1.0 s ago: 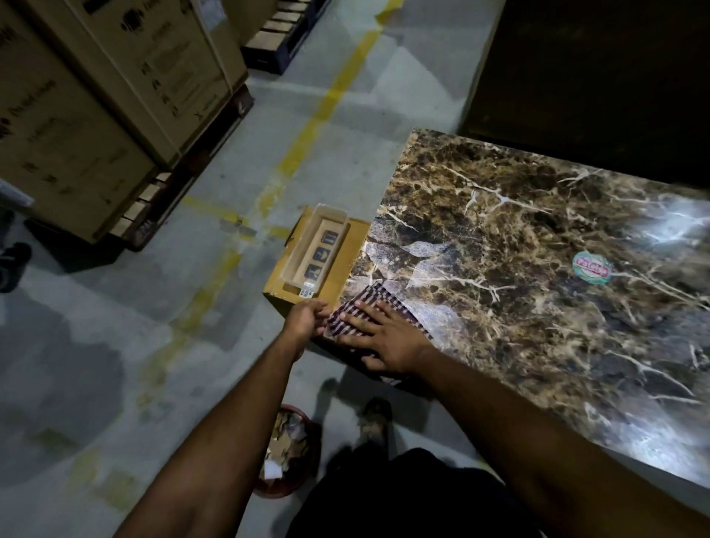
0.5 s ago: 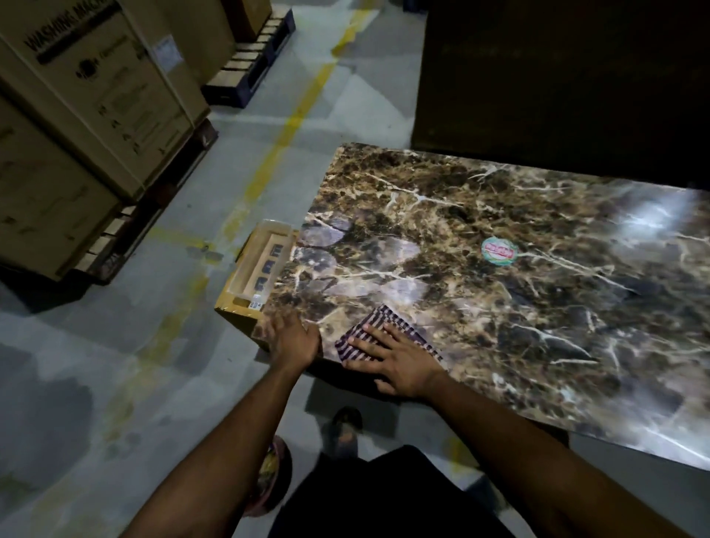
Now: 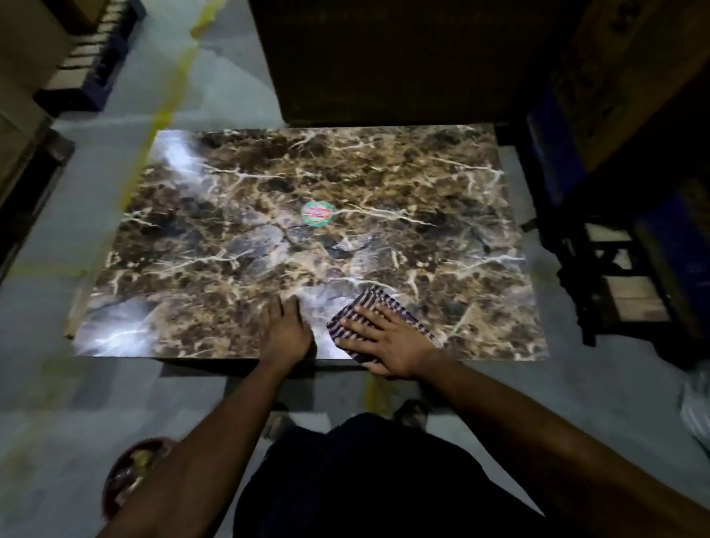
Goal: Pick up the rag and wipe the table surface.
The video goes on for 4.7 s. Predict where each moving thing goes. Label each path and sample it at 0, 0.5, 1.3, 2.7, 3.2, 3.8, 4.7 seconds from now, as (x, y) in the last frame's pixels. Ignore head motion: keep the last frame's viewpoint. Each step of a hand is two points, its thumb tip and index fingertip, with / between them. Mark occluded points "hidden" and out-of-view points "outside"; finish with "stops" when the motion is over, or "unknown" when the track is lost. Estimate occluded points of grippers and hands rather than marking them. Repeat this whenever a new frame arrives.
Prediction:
purple and white checked rag: (377, 321) (498, 328) (410, 303) (288, 268) (286, 224) (286, 230) (294, 231)
left hand: (303, 322)/(291, 299) (392, 316)/(390, 289) (312, 311)/(316, 291) (272, 252)/(275, 255) (265, 200)/(276, 194) (278, 207)/(288, 199) (289, 194)/(293, 191)
right hand: (366, 363)/(344, 337) (467, 354)/(461, 317) (380, 305)/(382, 279) (307, 262)/(304, 252) (284, 205)/(286, 197) (275, 210)/(292, 204) (290, 208)/(293, 203)

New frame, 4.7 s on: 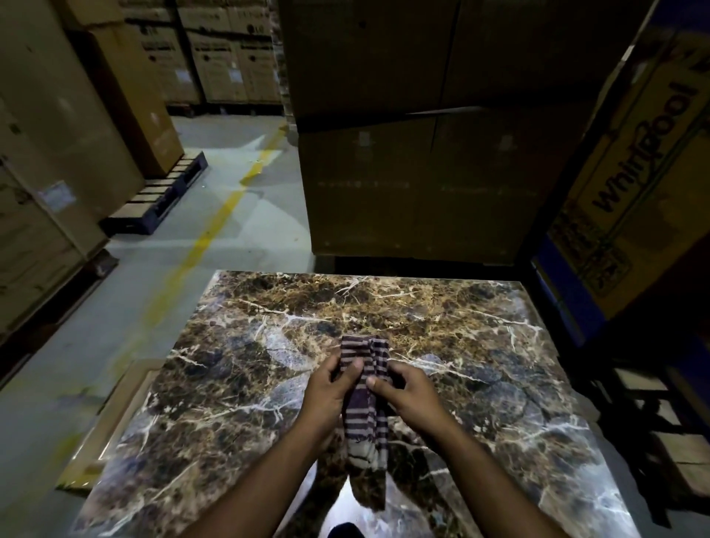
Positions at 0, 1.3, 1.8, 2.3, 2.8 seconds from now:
purple and white checked rag: (365, 399) (106, 398) (61, 394) (125, 384) (129, 386)
left hand: (363, 362)/(363, 354) (94, 418)/(95, 373) (48, 415)/(56, 371) (113, 399)/(128, 378) (120, 398)/(130, 385)
right hand: (364, 376)/(364, 369) (115, 395)/(118, 366) (73, 397)/(76, 371) (124, 384)/(133, 374) (123, 387)/(133, 383)

